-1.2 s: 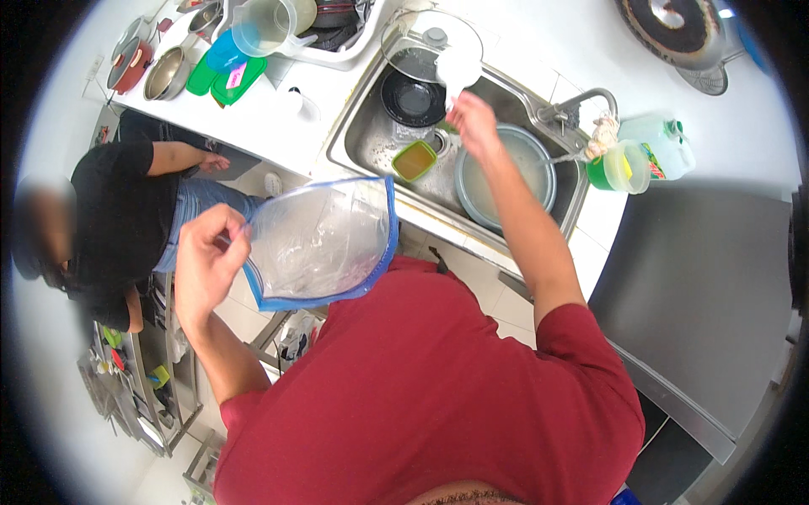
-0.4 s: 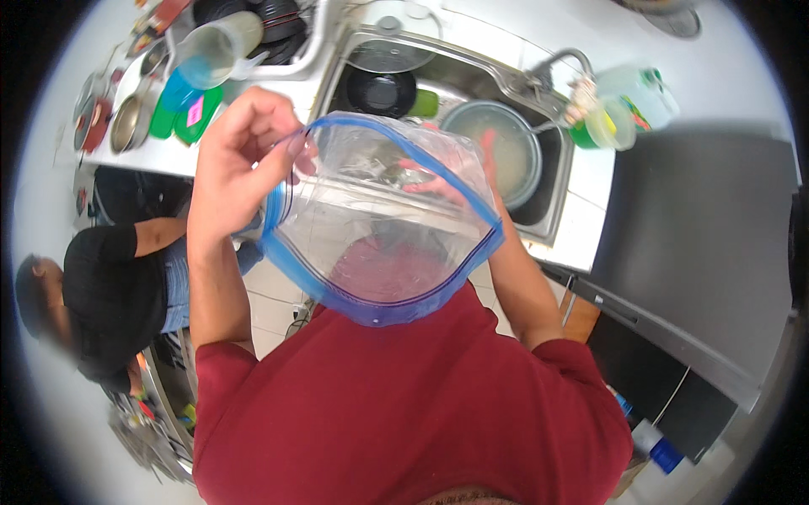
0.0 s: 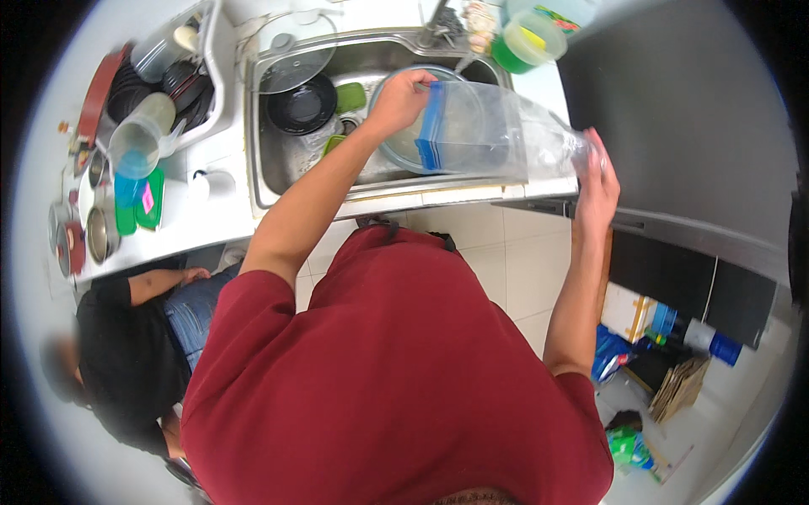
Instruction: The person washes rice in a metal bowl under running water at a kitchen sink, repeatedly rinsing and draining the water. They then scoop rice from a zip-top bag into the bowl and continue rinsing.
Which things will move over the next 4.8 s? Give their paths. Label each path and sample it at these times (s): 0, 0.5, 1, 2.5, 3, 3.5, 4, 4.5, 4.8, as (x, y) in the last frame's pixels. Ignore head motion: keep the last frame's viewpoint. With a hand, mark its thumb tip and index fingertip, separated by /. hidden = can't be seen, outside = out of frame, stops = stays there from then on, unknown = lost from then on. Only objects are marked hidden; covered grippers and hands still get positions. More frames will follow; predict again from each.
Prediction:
clear zip-top bag with blue seal: (496, 130) (485, 139) (542, 162) (670, 252) (708, 167) (696, 152) hidden hidden hidden
left hand: (426, 91)/(433, 86) (411, 119)/(421, 130) (476, 137)/(476, 137) (648, 257)/(649, 251) (577, 268)/(568, 266) (596, 275)/(585, 272) (532, 309)/(521, 306) (490, 273)/(475, 267) (435, 205)/(420, 195)
right hand: (591, 152)/(588, 134) (525, 146)/(534, 122) (589, 204)/(599, 188) (668, 253)/(668, 252) (710, 174)/(710, 174) (652, 185)/(649, 187) (547, 260)/(548, 262) (449, 118)/(442, 112) (405, 94)/(402, 90)

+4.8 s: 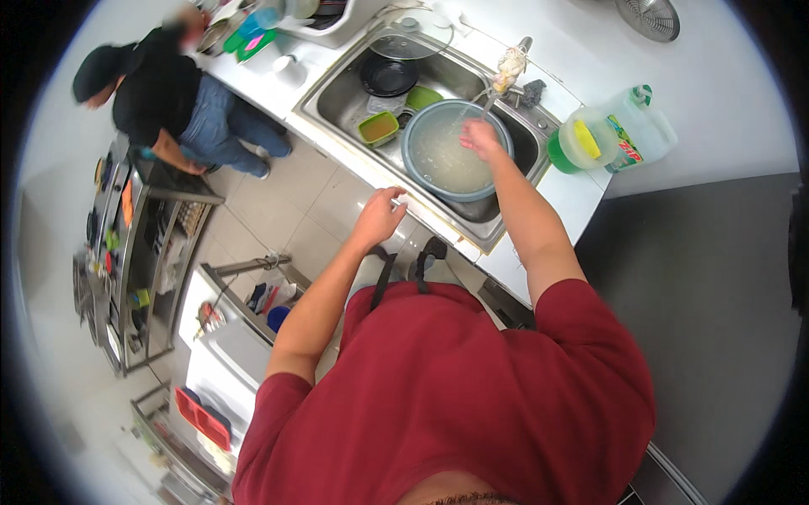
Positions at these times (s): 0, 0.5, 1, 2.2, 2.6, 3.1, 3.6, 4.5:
left hand: (404, 206)/(401, 192) (441, 159)/(444, 151) (458, 139)/(455, 147) (490, 134)/(493, 142) (470, 124)/(465, 130) (477, 190)/(470, 192) (444, 161)/(436, 167) (466, 155)/(466, 155)
right hand: (464, 126)/(467, 125) (524, 114)/(520, 119) (511, 164)/(504, 166) (506, 157)/(504, 150) (520, 204)/(518, 200) (521, 201)/(517, 198) (451, 171)/(451, 181) (491, 164)/(481, 178)

